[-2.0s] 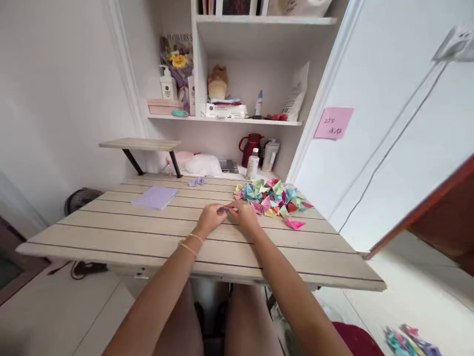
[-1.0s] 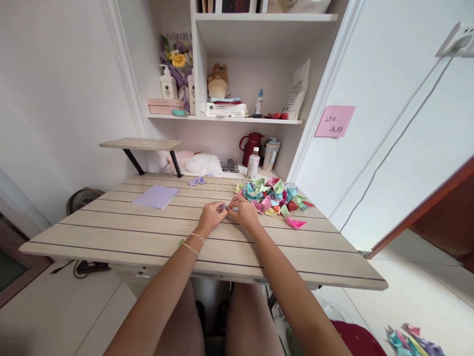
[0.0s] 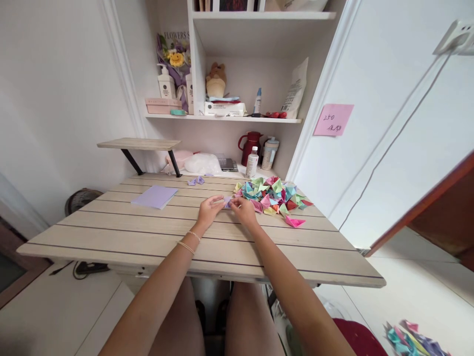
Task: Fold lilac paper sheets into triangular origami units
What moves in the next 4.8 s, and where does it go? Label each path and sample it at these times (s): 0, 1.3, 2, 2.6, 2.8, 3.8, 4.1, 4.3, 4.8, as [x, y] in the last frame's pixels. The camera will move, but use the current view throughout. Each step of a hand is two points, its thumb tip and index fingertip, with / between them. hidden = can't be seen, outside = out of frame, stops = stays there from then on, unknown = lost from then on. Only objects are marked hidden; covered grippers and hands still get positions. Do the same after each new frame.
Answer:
small folded lilac origami piece: [227, 203] [222, 201] [227, 202] [223, 200] [223, 200] [194, 186] [177, 180] [173, 176] [173, 176]
left hand: [226, 206]/[224, 198] [222, 201]/[221, 201] [225, 204]/[224, 205] [216, 198]/[218, 200] [213, 196]/[217, 200] [191, 188]/[192, 189] [181, 185]/[180, 184] [175, 198]/[168, 199] [169, 200]/[165, 199]
right hand: [231, 204]/[229, 205] [224, 206]/[227, 199] [227, 206]/[227, 205] [232, 203]/[231, 199] [233, 204]/[231, 198] [231, 206]/[229, 202] [225, 210]/[222, 207] stops

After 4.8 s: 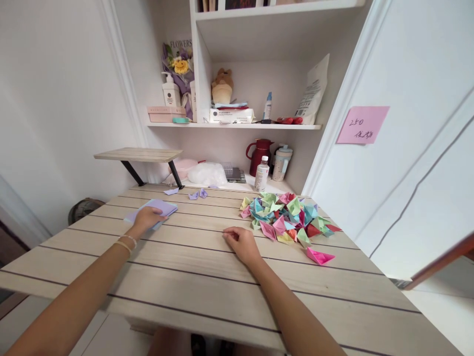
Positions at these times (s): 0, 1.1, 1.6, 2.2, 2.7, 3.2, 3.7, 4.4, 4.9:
lilac paper sheet: [153, 211] [153, 211] [225, 218] [228, 213] [228, 220] [225, 237] [228, 244] [227, 236] [228, 236]
left hand: [166, 218]/[162, 215] [174, 209]/[173, 211] [211, 210]/[210, 211] [211, 225]/[219, 219] [222, 231]/[224, 234] [225, 238]/[226, 239] [227, 240]/[227, 242] [226, 236]/[226, 239] [226, 235]/[226, 239]
right hand: [227, 236]/[223, 234] [231, 231]/[228, 230] [245, 221]/[245, 217] [243, 229]/[242, 224] [240, 224]/[245, 217] [233, 230]/[245, 213] [231, 231]/[241, 216] [231, 230]/[233, 222] [233, 229]/[234, 222]

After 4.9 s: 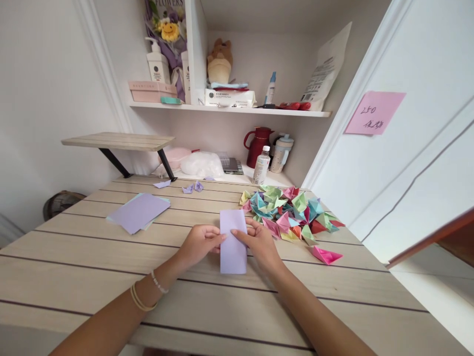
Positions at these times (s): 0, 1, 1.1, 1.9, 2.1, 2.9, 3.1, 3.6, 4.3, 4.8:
lilac paper sheet: [233, 242] [234, 246] [234, 246] [231, 242] [233, 243] [229, 232] [228, 231] [228, 229] [233, 234] [228, 229]
left hand: [227, 237]/[227, 241] [228, 239]/[229, 243] [229, 239]/[229, 243] [227, 237]/[226, 242] [228, 238]/[227, 242] [222, 230]/[221, 235] [222, 228]/[221, 232] [222, 227]/[221, 231] [226, 232]/[223, 237] [228, 246]/[230, 239]
right hand: [237, 231]/[236, 221] [237, 231]/[238, 225] [238, 232]/[238, 225] [239, 229]/[236, 227] [245, 222]/[243, 233] [240, 224]/[237, 240] [238, 225]/[240, 242] [237, 225]/[242, 239] [246, 222]/[244, 237] [245, 227]/[242, 236]

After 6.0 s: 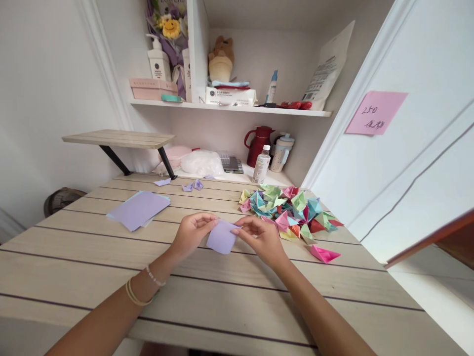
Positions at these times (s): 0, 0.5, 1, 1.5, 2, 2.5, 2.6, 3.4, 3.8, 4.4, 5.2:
lilac paper sheet: [222, 236] [221, 238] [220, 243] [223, 234] [224, 233] [224, 234] [224, 235] [231, 247] [230, 247] [228, 239] [229, 238]
left hand: [218, 224]/[218, 222] [216, 223]/[216, 220] [218, 226]/[218, 222] [216, 223]/[215, 220] [216, 222]/[215, 220] [216, 224]/[215, 220] [216, 223]/[215, 221] [225, 237]/[225, 240] [225, 236]/[225, 240] [223, 231]/[221, 235] [225, 235]/[229, 224]
right hand: [236, 232]/[237, 227] [235, 237]/[234, 231] [235, 241]/[237, 243] [237, 230]/[235, 225] [239, 228]/[238, 226] [239, 228]/[237, 226] [239, 228]/[237, 228] [239, 227]/[238, 236] [235, 228]/[234, 235] [238, 226]/[238, 235] [242, 225]/[239, 210]

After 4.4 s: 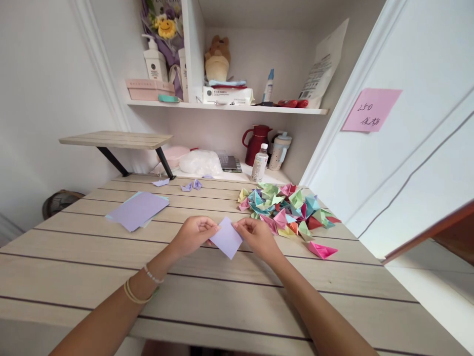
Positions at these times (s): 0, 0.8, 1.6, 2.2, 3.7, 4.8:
lilac paper sheet: [227, 237] [228, 237] [223, 218] [224, 217] [232, 215] [229, 214]
left hand: [222, 229]/[220, 233] [223, 233]/[227, 222] [211, 214]/[219, 218] [223, 228]/[226, 230] [223, 229]/[223, 231] [225, 233]/[223, 238]
right hand: [236, 225]/[236, 234] [241, 224]/[237, 209] [229, 244]/[223, 232] [236, 226]/[236, 227] [242, 222]/[248, 229] [241, 223]/[249, 231]

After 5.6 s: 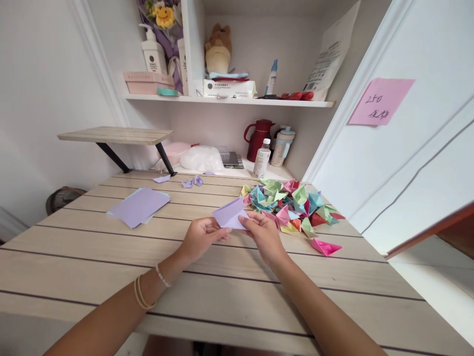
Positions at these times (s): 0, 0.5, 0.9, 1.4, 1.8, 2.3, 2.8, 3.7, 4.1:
lilac paper sheet: [232, 215] [232, 213] [233, 212] [234, 219] [230, 212] [232, 213] [232, 214] [223, 217] [222, 213]
left hand: [229, 232]/[228, 229] [228, 228]/[229, 229] [228, 228]/[228, 230] [227, 226]/[228, 226] [227, 227]/[228, 229] [227, 226]/[228, 231] [227, 225]/[228, 231] [229, 229]/[228, 225] [226, 223]/[225, 223]
right hand: [243, 218]/[239, 215] [242, 219]/[238, 217] [243, 218]/[238, 215] [244, 218]/[238, 216] [244, 217]/[237, 214] [244, 218]/[237, 215] [244, 217]/[237, 214] [238, 222]/[233, 220] [231, 225]/[234, 215]

